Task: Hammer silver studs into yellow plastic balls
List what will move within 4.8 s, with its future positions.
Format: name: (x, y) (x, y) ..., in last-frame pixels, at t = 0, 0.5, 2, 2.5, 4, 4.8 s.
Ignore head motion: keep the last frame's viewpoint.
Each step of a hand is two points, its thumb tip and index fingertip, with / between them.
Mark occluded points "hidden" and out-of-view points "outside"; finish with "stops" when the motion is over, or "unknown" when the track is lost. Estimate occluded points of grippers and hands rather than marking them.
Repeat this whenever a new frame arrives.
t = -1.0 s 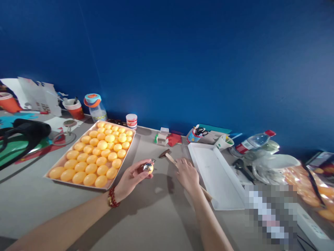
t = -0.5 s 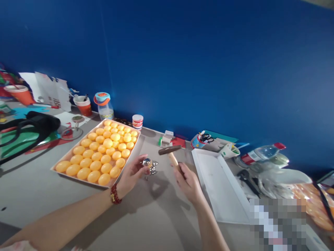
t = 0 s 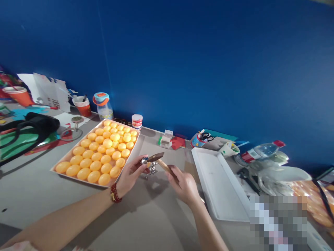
wooden-handled hammer: (174, 176) (173, 176) (165, 188) stops
yellow ball covered in silver studs: (146, 163) (146, 164) (151, 174) (152, 176) (152, 172) (153, 173)
left hand: (147, 165)/(148, 156) (147, 165)/(149, 156) (150, 180)/(153, 168) stops
right hand: (169, 173)/(167, 170) (168, 173)/(166, 170) (158, 174)/(157, 171) (157, 177)/(157, 171) (156, 177)/(157, 169) (156, 174)/(157, 170)

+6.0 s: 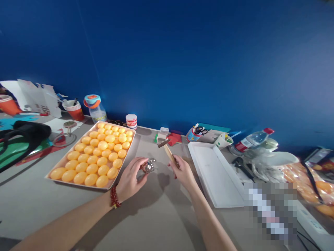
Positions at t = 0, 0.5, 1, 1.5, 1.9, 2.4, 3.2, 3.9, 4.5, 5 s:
wooden-handled hammer: (177, 165) (179, 165) (183, 170) (180, 171) stops
yellow ball covered in silver studs: (147, 167) (140, 164) (145, 165) (145, 174) (145, 176) (145, 176) (147, 173) (150, 168) stops
left hand: (145, 172)/(150, 160) (138, 162)/(144, 159) (144, 165)/(146, 160) (149, 185)/(148, 169) (149, 187)/(148, 170) (151, 185)/(150, 171) (150, 180)/(151, 166) (149, 172)/(152, 163) stops
right hand: (170, 161)/(169, 160) (174, 163)/(172, 158) (175, 165)/(173, 160) (157, 168)/(155, 166) (159, 168)/(156, 169) (158, 165)/(158, 166) (159, 168)/(160, 167) (155, 172)/(156, 174) stops

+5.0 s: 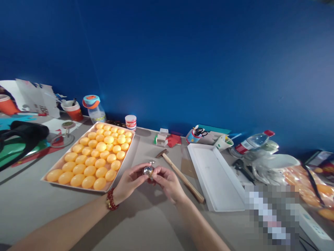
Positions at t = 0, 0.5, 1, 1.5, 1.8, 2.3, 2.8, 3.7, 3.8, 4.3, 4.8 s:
wooden-handled hammer: (180, 174) (180, 174) (180, 174) (180, 174) (180, 174) (180, 173) (182, 172) (172, 181) (171, 182) stops
yellow ball covered in silver studs: (149, 172) (148, 172) (148, 171) (148, 172) (149, 172) (150, 172) (147, 172) (144, 164) stops
left hand: (148, 174)/(151, 165) (147, 175)/(150, 165) (147, 175)/(150, 165) (147, 176)/(150, 166) (148, 176)/(151, 165) (148, 174)/(152, 166) (149, 176)/(150, 168) (145, 167)/(146, 158) (144, 167)/(146, 158) stops
right hand: (154, 175)/(154, 176) (154, 174)/(154, 176) (153, 173)/(154, 175) (152, 174)/(154, 176) (154, 175)/(157, 177) (167, 168)/(167, 164) (176, 165)/(173, 163) (165, 179)/(163, 179) (164, 180)/(163, 180) stops

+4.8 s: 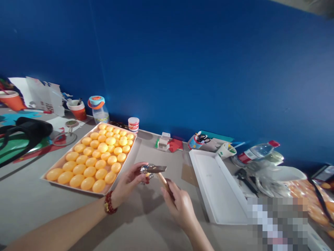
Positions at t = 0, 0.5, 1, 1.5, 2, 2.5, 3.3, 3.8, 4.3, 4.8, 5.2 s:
wooden-handled hammer: (170, 191) (174, 193) (172, 193) (170, 191) (176, 186) (186, 187) (185, 189) stops
yellow ball covered in silver studs: (145, 170) (145, 171) (144, 170) (143, 171) (146, 172) (143, 171) (145, 173) (146, 175) (146, 175) (148, 176) (150, 177)
small silver stud: hidden hidden hidden hidden hidden hidden (153, 175) (157, 177) (157, 180) (154, 185) (152, 182)
left hand: (144, 175)/(147, 165) (145, 175)/(147, 164) (145, 175)/(146, 162) (144, 174)/(146, 163) (144, 175)/(149, 165) (143, 172)/(147, 164) (147, 179)/(147, 167) (148, 181)/(149, 169) (148, 181)/(150, 168) (148, 179)/(152, 170) (148, 181)/(153, 171)
right hand: (165, 189)/(163, 184) (167, 189)/(164, 182) (166, 189)/(163, 182) (165, 188)/(162, 182) (171, 182)/(169, 176) (181, 180)/(177, 171) (155, 178)/(152, 177) (160, 179)/(159, 179) (157, 178)/(160, 178) (157, 183)/(158, 184) (154, 183)/(155, 185)

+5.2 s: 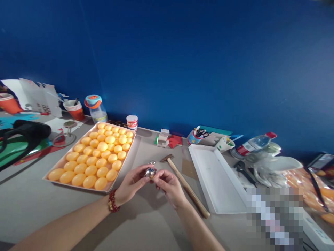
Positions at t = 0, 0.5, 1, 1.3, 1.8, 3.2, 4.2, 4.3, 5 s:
yellow ball covered in silver studs: (151, 173) (151, 172) (150, 172) (150, 173) (151, 173) (158, 169) stops
left hand: (149, 177)/(153, 167) (149, 177)/(153, 166) (149, 177)/(153, 166) (149, 177)/(153, 166) (149, 176)/(152, 166) (156, 172)/(159, 162) stops
right hand: (155, 179)/(156, 180) (155, 178)/(155, 180) (155, 178)/(155, 180) (155, 177)/(155, 179) (158, 178)/(157, 178) (164, 173)/(163, 174) stops

